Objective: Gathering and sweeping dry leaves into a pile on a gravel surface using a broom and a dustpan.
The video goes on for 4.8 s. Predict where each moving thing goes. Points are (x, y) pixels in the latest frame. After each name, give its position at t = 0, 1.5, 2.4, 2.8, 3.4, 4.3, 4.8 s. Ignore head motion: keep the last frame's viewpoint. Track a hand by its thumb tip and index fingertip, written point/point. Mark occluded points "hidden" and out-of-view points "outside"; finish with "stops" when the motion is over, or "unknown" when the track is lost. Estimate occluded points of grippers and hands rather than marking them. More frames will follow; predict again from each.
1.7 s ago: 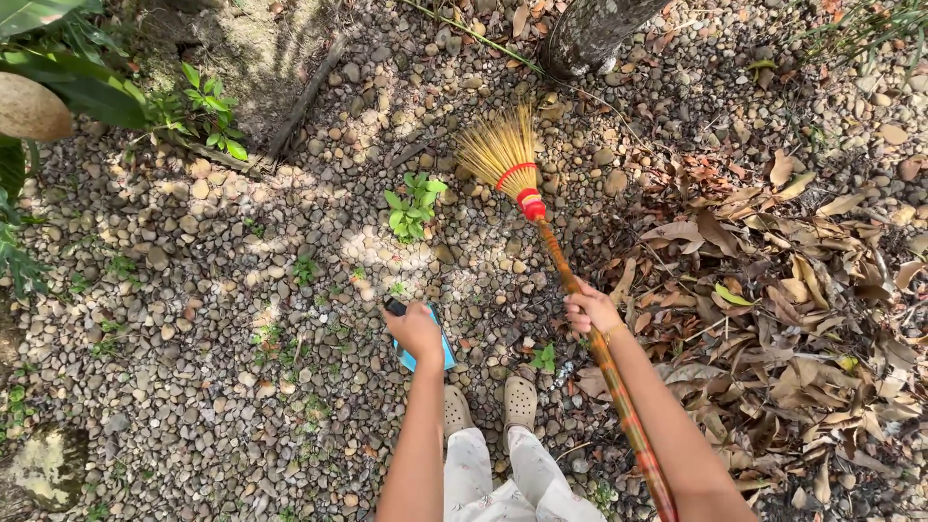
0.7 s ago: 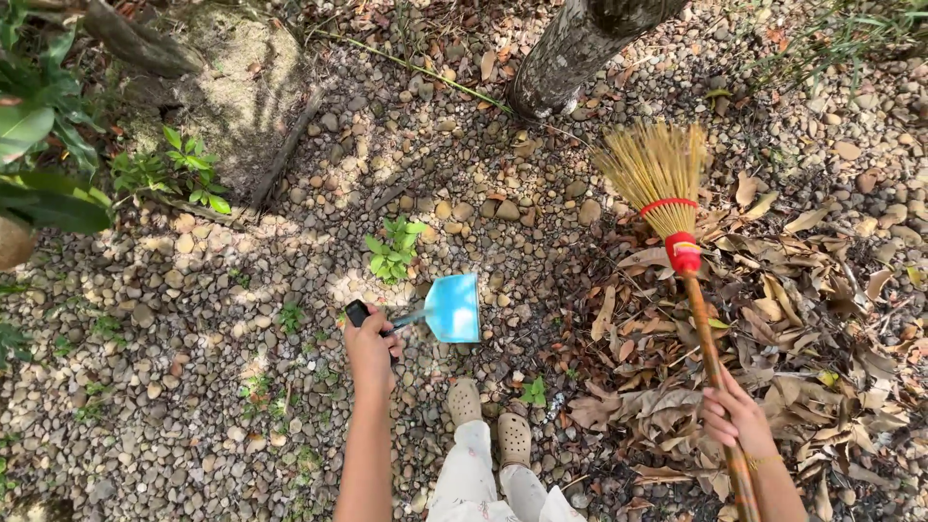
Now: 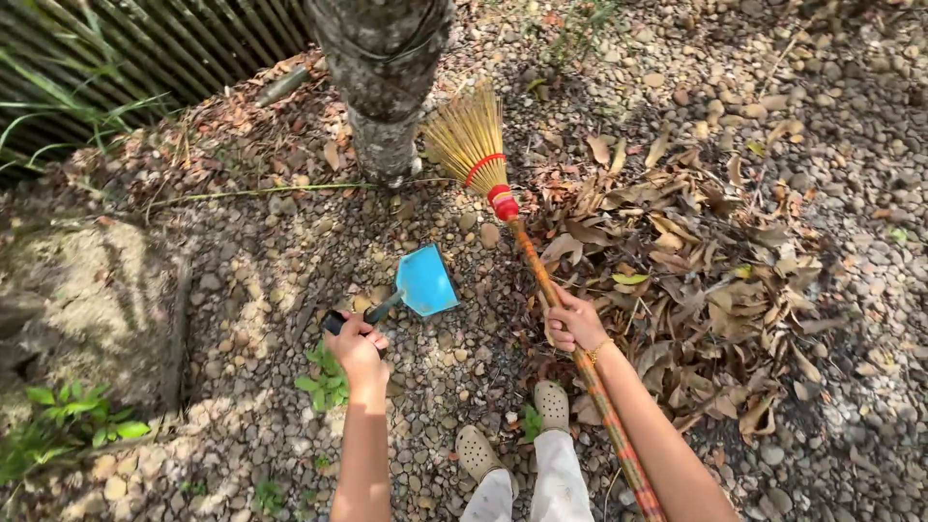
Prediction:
straw broom with red collar: (508, 210) (507, 209) (506, 189) (608, 225) (564, 199) (697, 251) (556, 252)
blue long-handled dustpan: (422, 284) (475, 258) stops
left hand: (359, 318)/(348, 317) (434, 260)/(427, 256) (448, 259)/(442, 257) (457, 251)/(449, 251) (465, 251)/(459, 249) (440, 262)/(433, 259) (457, 257)/(454, 256)
right hand: (550, 312)/(546, 279) (544, 274)/(536, 255) (558, 263)/(550, 244) (651, 302)/(647, 286) (622, 293)/(612, 265) (755, 379)/(753, 347) (610, 339)/(603, 308)

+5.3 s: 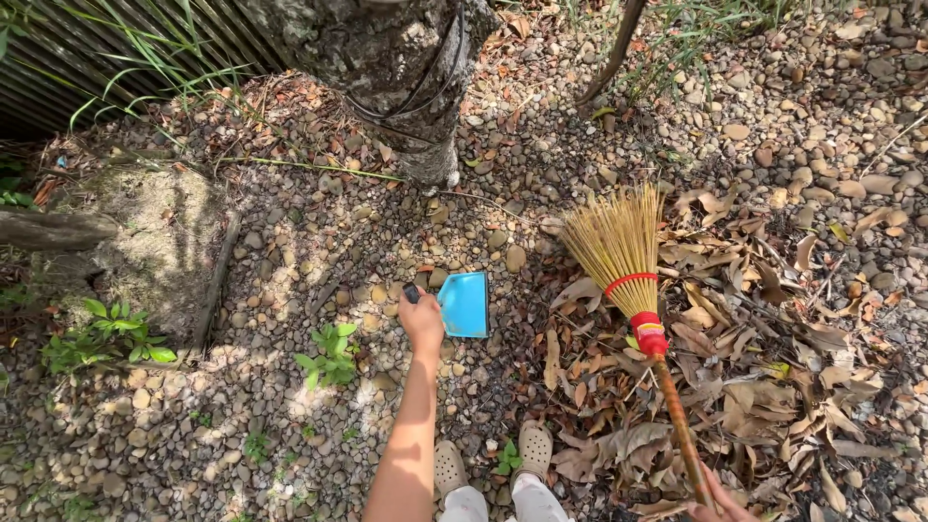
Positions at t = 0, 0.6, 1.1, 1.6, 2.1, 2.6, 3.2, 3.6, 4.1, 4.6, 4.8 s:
straw broom with red collar: (652, 342) (530, 233) (678, 343) (565, 330) (606, 387) (623, 438) (860, 509) outside outside outside outside
blue long-handled dustpan: (461, 304) (450, 311) (455, 318) (454, 314) (455, 338) (462, 376) (606, 370) outside outside outside outside
left hand: (428, 295)/(425, 292) (418, 318)/(416, 318) (411, 340)/(411, 344) (417, 333)/(418, 336) (396, 369)/(391, 369) (321, 438)/(310, 425) outside/(341, 499) outside outside outside outside
right hand: (694, 495)/(700, 460) (558, 298)/(563, 296) (698, 447)/(707, 422) (608, 460)/(615, 416) outside/(633, 479) outside outside outside outside outside outside

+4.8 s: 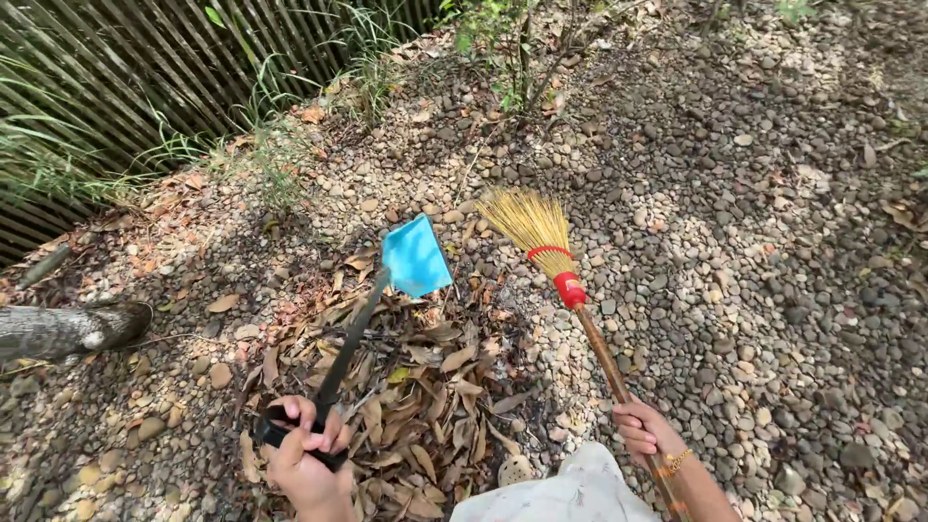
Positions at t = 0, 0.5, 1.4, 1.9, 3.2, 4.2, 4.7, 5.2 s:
straw broom with red collar: (573, 296) (541, 189) (457, 60) (468, 31) (488, 62) (471, 71) (484, 44) (469, 46)
blue long-handled dustpan: (413, 260) (476, 181) (403, 67) (387, 46) (378, 63) (354, 77) (352, 59) (357, 65)
left hand: (316, 432)/(294, 412) (434, 305)/(412, 300) (392, 126)/(377, 126) (368, 86)/(358, 85) (351, 72)/(347, 76) (322, 74)/(321, 75) (318, 54)/(313, 57) (326, 59)/(323, 61)
right hand: (619, 403)/(624, 400) (605, 251)/(621, 251) (507, 94)/(505, 88) (507, 55)/(514, 55) (516, 82)/(512, 77) (500, 90)/(500, 84) (509, 68)/(507, 60) (505, 63)/(502, 58)

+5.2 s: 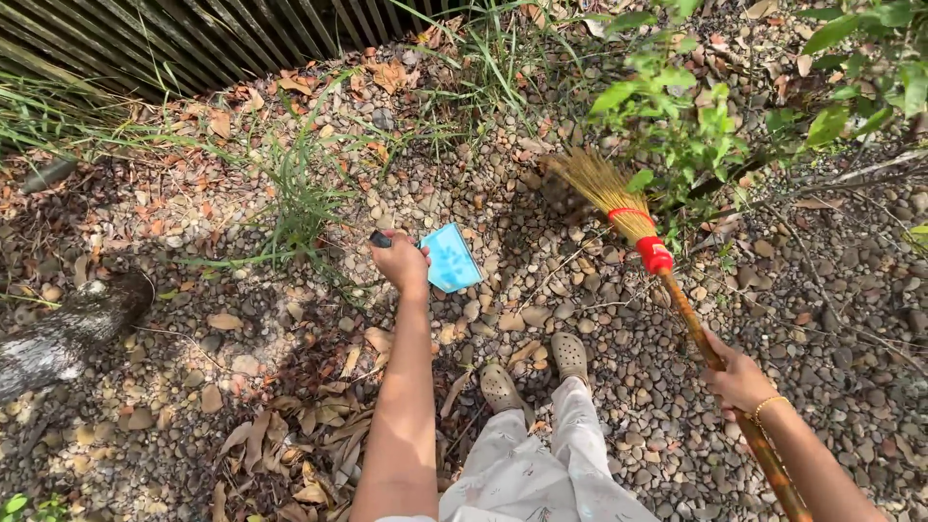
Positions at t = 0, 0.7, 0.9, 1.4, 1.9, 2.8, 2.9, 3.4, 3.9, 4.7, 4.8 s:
straw broom with red collar: (658, 260) (635, 279) (653, 272) (622, 298) (674, 223) (692, 201) (693, 195) (671, 245) (688, 164) (670, 190) (682, 172)
blue long-handled dustpan: (448, 260) (450, 262) (452, 261) (452, 262) (450, 259) (453, 254) (452, 254) (464, 242) (467, 236) (459, 238) (457, 241)
left hand: (398, 234)/(393, 232) (401, 233)/(397, 233) (400, 230)/(396, 229) (401, 232)/(396, 231) (396, 234)/(392, 234) (402, 237)/(398, 240) (399, 241)/(395, 241) (399, 228)/(389, 225) stops
right hand: (704, 377)/(705, 331) (672, 393)/(676, 346) (682, 399)/(689, 349) (651, 410)/(656, 364) (689, 324)/(696, 291) (703, 285)/(717, 256) (701, 267)/(711, 239) (723, 364)/(722, 325) (710, 246)/(710, 221) (714, 297)/(718, 259) (712, 264)/(714, 229)

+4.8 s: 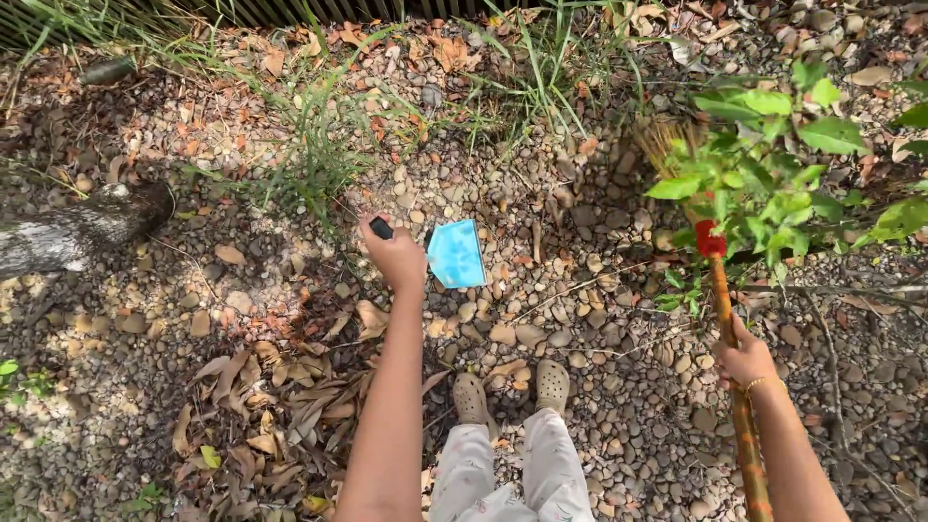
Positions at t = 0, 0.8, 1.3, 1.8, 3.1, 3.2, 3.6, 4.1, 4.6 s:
straw broom with red collar: (712, 244) (717, 233) (640, 250) (673, 193) (616, 201) (618, 229) (661, 205) (610, 223) (661, 192)
left hand: (398, 228)/(386, 218) (401, 225)/(393, 218) (400, 224)/(393, 221) (407, 224)/(400, 219) stops
right hand: (714, 349)/(728, 312) (716, 329)/(729, 300) (667, 358)/(677, 317) (688, 282)/(696, 252) (657, 291)/(657, 251) (675, 326)/(671, 284) (709, 322)/(714, 277) (658, 321)/(659, 283) (705, 301)/(709, 258)

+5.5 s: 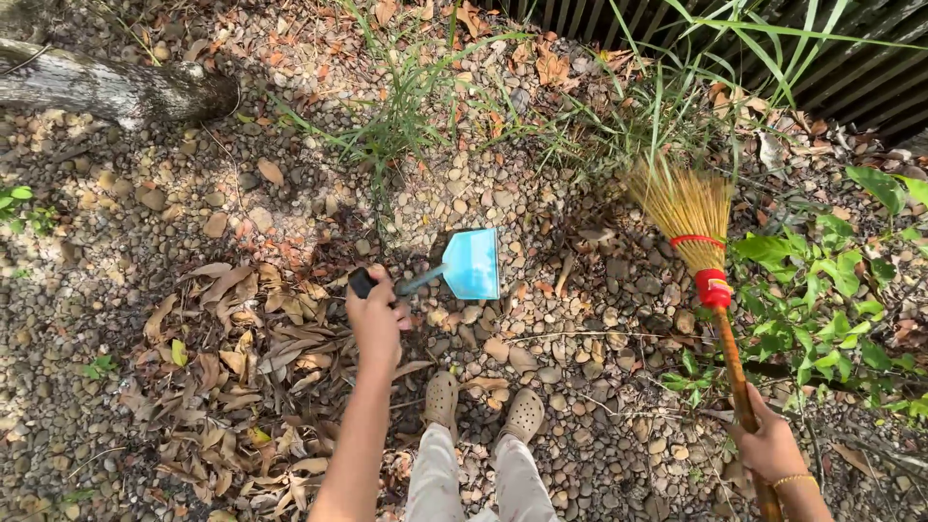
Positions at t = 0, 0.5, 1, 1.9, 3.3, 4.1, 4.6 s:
straw broom with red collar: (715, 294) (631, 296) (700, 284) (662, 343) (646, 333) (750, 332) (677, 336)
blue long-handled dustpan: (468, 265) (421, 305) (409, 320) (396, 340) (392, 346) (399, 350) (430, 335)
left hand: (387, 280)/(377, 279) (317, 370)/(299, 361) (301, 348)/(287, 347) (302, 341)/(287, 342) (321, 342)/(309, 344) (337, 352)/(330, 351) (337, 374)/(323, 377)
right hand: (729, 428)/(748, 386) (667, 414)/(672, 371) (726, 409)/(748, 365) (680, 494)/(702, 450) (659, 441)/(671, 403) (748, 430)/(760, 402) (737, 475)/(742, 423)

